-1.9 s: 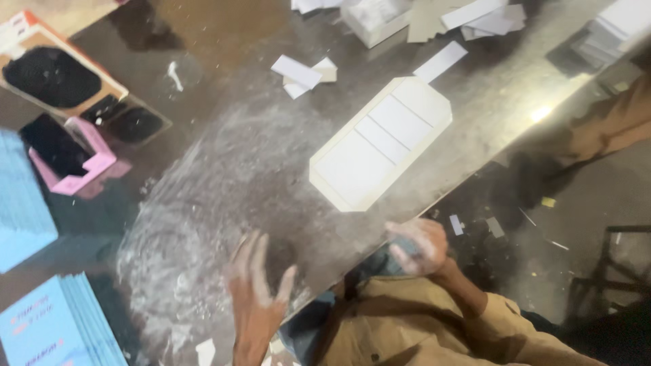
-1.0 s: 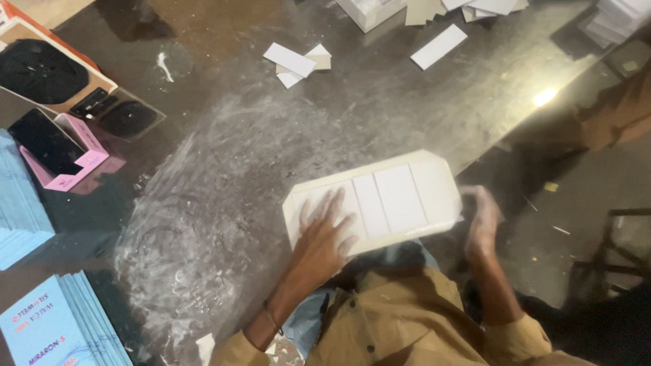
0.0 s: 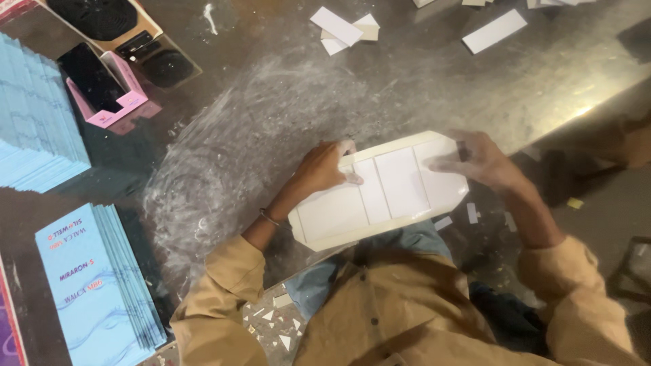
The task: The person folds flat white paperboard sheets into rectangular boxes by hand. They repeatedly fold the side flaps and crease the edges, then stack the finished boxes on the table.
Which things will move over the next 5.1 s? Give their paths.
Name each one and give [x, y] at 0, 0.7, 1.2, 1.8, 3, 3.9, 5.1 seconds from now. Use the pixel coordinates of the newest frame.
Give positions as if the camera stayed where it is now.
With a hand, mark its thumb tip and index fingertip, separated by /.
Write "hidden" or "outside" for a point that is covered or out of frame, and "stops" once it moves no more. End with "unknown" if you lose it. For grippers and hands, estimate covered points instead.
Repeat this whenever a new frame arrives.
white paperboard sheet with blue flaps: [379, 190] [355, 182] [362, 183] [366, 182] [359, 187] [353, 190] [351, 185]
left hand: [360, 184]/[352, 159] [337, 179]/[328, 153] [345, 183]/[329, 158] [311, 193]/[300, 169] [315, 204]/[304, 176] [294, 206]/[281, 176] [332, 193]/[312, 145]
right hand: [434, 168]/[424, 139] [385, 162]/[377, 132] [386, 167]/[375, 139] [384, 170]/[370, 140] [404, 165]/[396, 134] [443, 147]/[444, 118] [368, 167]/[360, 141]

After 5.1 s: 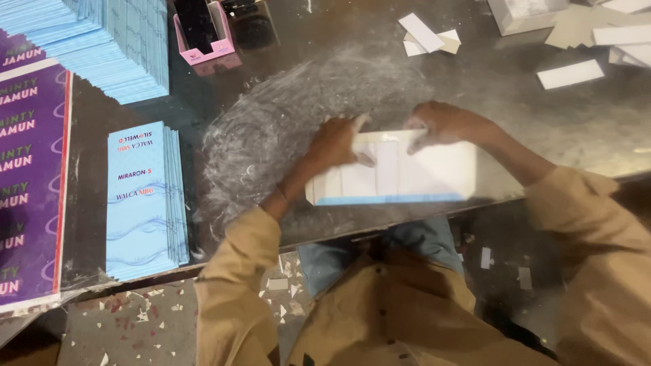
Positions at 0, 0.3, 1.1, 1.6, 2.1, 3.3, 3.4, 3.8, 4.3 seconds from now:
white paperboard sheet with blue flaps: [391, 168] [389, 165] [395, 173] [395, 171] [395, 181] [394, 177] [397, 179] [403, 187] [397, 187]
left hand: [371, 169]/[367, 121] [358, 168]/[353, 140] [353, 175]/[350, 148] [357, 167]/[367, 147] [338, 187]/[333, 165] [331, 178]/[330, 151] [335, 185]/[331, 154] [348, 211]/[334, 170] [352, 225]/[333, 178]
right hand: [412, 156]/[410, 132] [426, 157]/[422, 131] [423, 165]/[420, 137] [433, 155]/[411, 147] [391, 184]/[394, 151] [460, 167]/[477, 156] [486, 167]/[514, 141] [498, 209]/[462, 197] [448, 227]/[429, 219]

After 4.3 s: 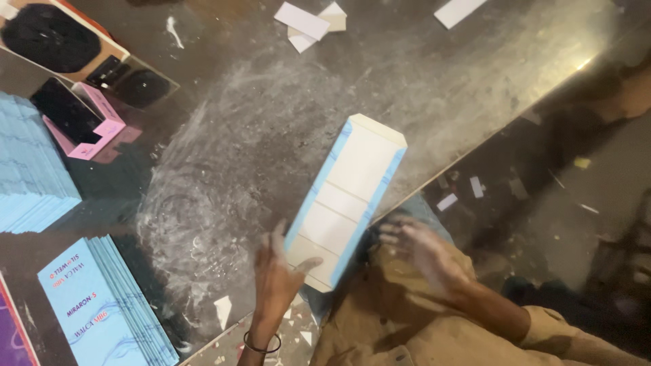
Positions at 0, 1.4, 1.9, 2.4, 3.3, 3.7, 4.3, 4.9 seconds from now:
white paperboard sheet with blue flaps: [345, 202] [330, 185] [334, 187] [337, 192] [336, 198] [344, 196] [344, 195] [356, 190]
left hand: [319, 262]/[281, 223] [257, 144]/[258, 134] [259, 150]/[259, 142] [268, 151]/[265, 148] [284, 169]/[271, 146] [295, 170]/[281, 147] [304, 177]/[280, 150] [307, 200]/[268, 186]
right hand: [405, 227]/[390, 219] [298, 127]/[294, 121] [309, 106]/[316, 111] [308, 124]/[307, 118] [336, 134]/[303, 131] [316, 165]/[304, 140] [330, 141]/[333, 99] [477, 199]/[407, 201]

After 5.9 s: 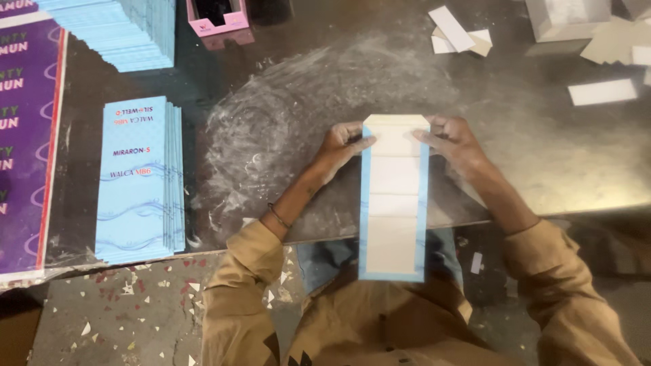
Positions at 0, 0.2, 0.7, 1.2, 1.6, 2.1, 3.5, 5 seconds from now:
white paperboard sheet with blue flaps: [394, 197] [391, 197] [402, 180] [417, 174] [424, 180] [414, 184] [157, 148] [203, 176]
white paperboard sheet with blue flaps: hidden hidden hidden hidden hidden [572, 80] [572, 80] [570, 125]
left hand: [373, 139]/[378, 131] [374, 145]/[373, 130] [366, 135]/[369, 122] [367, 138]/[379, 131] [367, 163]/[376, 135] [370, 163]/[370, 131] [142, 195]/[128, 189] [343, 192]/[334, 146]
right hand: [417, 135]/[414, 127] [409, 145]/[407, 129] [408, 146]/[406, 122] [414, 149]/[406, 131] [427, 162]/[414, 135] [411, 165]/[416, 130] [384, 241]/[369, 216] [504, 152]/[510, 149]

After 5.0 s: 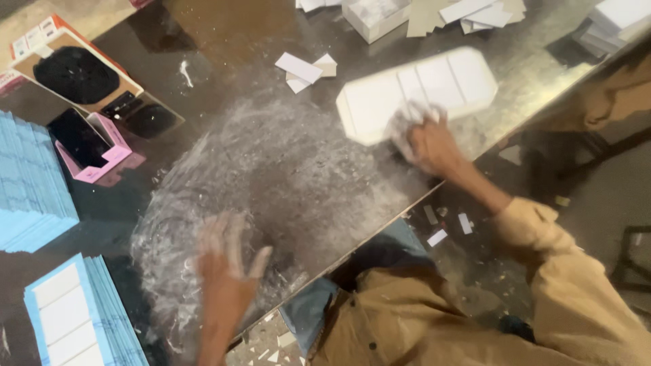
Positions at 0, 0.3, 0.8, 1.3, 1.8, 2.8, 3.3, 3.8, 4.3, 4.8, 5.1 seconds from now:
white paperboard sheet with blue flaps: [417, 95] [387, 175] [383, 202] [335, 218] [326, 220] [314, 215] [312, 218] [310, 218] [319, 219] stops
small white card strip: [418, 52] [418, 52] [418, 52] [418, 52] [418, 52] [466, 113] hidden hidden hidden hidden hidden
left hand: [268, 250]/[239, 215] [352, 214]/[354, 186] [356, 229]/[359, 200] [321, 218]/[313, 188] [317, 216]/[309, 182] [303, 212]/[289, 189] [305, 214]/[292, 187] [306, 217]/[293, 192] [308, 213]/[295, 189] [281, 230]/[272, 209] [268, 232]/[258, 218]
right hand: [395, 137]/[403, 131] [367, 230]/[365, 202] [454, 197]/[443, 193] [389, 194]/[374, 171] [363, 183]/[359, 170] [505, 132]/[492, 123] [342, 184]/[327, 151] [345, 185]/[334, 164] [339, 195]/[321, 172] [342, 195]/[328, 175] [342, 196]/[330, 177]

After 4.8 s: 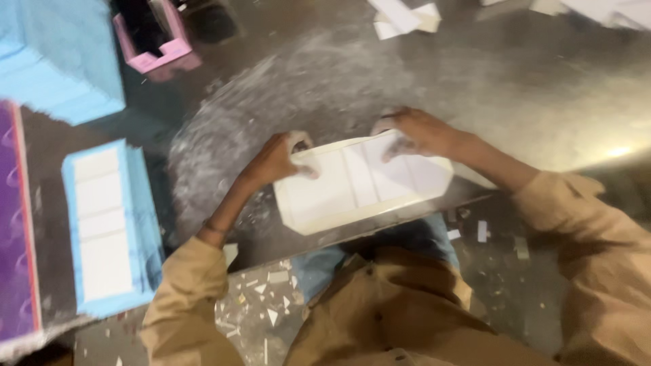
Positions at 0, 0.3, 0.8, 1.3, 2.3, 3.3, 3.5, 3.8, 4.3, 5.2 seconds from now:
white paperboard sheet with blue flaps: [363, 182] [366, 178] [368, 182] [362, 179] [370, 175] [412, 190] [412, 183] [378, 179] [363, 167] [369, 174]
left hand: [313, 178]/[309, 153] [298, 176]/[292, 158] [339, 177]/[339, 149] [323, 190]/[314, 158] [317, 192]/[297, 157] [340, 258]/[336, 215] [357, 285]/[360, 239] [359, 215]/[353, 166] [330, 173]/[325, 145] [313, 184]/[307, 159]
right hand: [386, 162]/[377, 136] [386, 163]/[378, 138] [391, 161]/[380, 148] [394, 170]/[395, 136] [322, 189]/[325, 156] [411, 246]/[410, 233] [427, 225]/[428, 215] [419, 173]/[414, 146] [403, 146]/[401, 123] [396, 168]/[379, 150]

